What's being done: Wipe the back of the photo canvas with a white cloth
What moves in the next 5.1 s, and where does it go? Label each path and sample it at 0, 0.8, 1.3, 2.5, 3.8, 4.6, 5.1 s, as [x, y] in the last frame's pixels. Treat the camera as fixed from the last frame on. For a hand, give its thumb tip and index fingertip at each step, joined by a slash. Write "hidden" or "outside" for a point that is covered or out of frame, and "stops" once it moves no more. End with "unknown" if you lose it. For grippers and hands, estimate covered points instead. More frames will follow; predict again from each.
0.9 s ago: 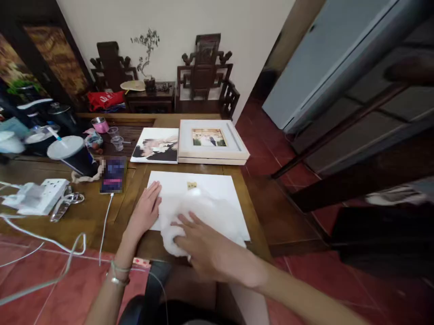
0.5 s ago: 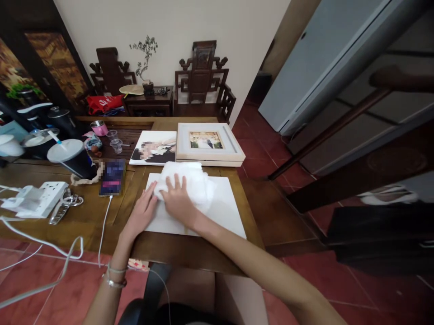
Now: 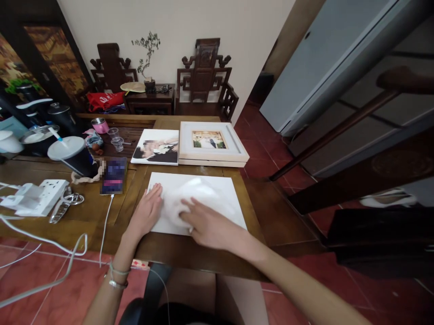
white cloth: [192, 204] [207, 176] [190, 176] [231, 190] [226, 180] [225, 181] [237, 229]
right hand: [191, 225]/[180, 223] [188, 182]/[187, 184] [175, 182]/[175, 183] [227, 210]/[216, 209] [222, 197]/[213, 197] [228, 199]/[212, 198] [257, 264]/[231, 267]

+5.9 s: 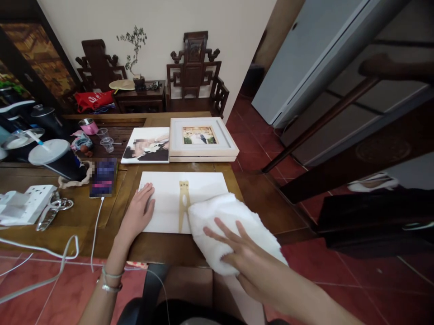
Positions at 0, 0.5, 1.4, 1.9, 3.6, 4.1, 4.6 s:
white cloth: [232, 232] [208, 188] [193, 213] [182, 182] hidden [183, 177] hidden
right hand: [250, 271]/[225, 273] [198, 211]/[184, 204] [179, 243]/[171, 237] [167, 202]/[161, 198] unknown

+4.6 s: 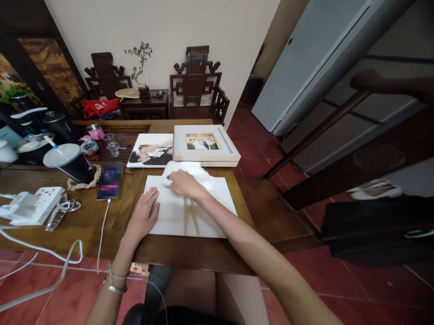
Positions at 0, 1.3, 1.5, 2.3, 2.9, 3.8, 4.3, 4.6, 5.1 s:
white cloth: hidden [227, 211] [227, 208] [236, 233] [230, 216] [205, 227] [196, 182] [200, 220] [187, 184]

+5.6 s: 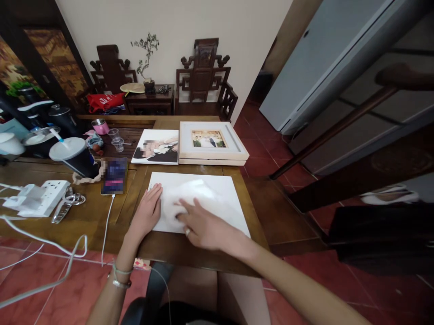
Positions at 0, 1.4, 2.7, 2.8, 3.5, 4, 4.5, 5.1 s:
white cloth: [193, 204] [188, 173] hidden hidden [237, 208] [238, 226] [230, 181] [237, 202]
right hand: [187, 227]/[177, 223] [176, 185]/[174, 186] unknown

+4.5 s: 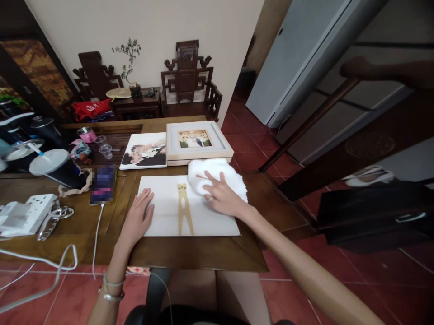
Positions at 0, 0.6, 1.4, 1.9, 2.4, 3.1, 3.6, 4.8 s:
white cloth: [216, 180] [221, 201] [194, 200] [188, 210] [231, 211] [199, 221] [264, 217] [210, 224]
large wedding photo canvas with white back: [184, 205] [185, 205] [185, 204] [185, 205] [183, 205] [185, 215] [225, 173] [136, 234]
left hand: [153, 206]/[156, 194] [153, 206]/[156, 195] [153, 206]/[156, 195] [148, 205]/[155, 195] [145, 203]/[141, 196] [119, 213]/[124, 197] [153, 234]/[152, 218] [110, 279]/[103, 266]
right hand: [208, 198]/[204, 202] [221, 219]/[211, 221] [196, 220]/[187, 227] [176, 246]/[171, 242] [227, 236]/[225, 245] [185, 248]/[192, 263] [241, 191]/[249, 186] [201, 217]/[213, 231]

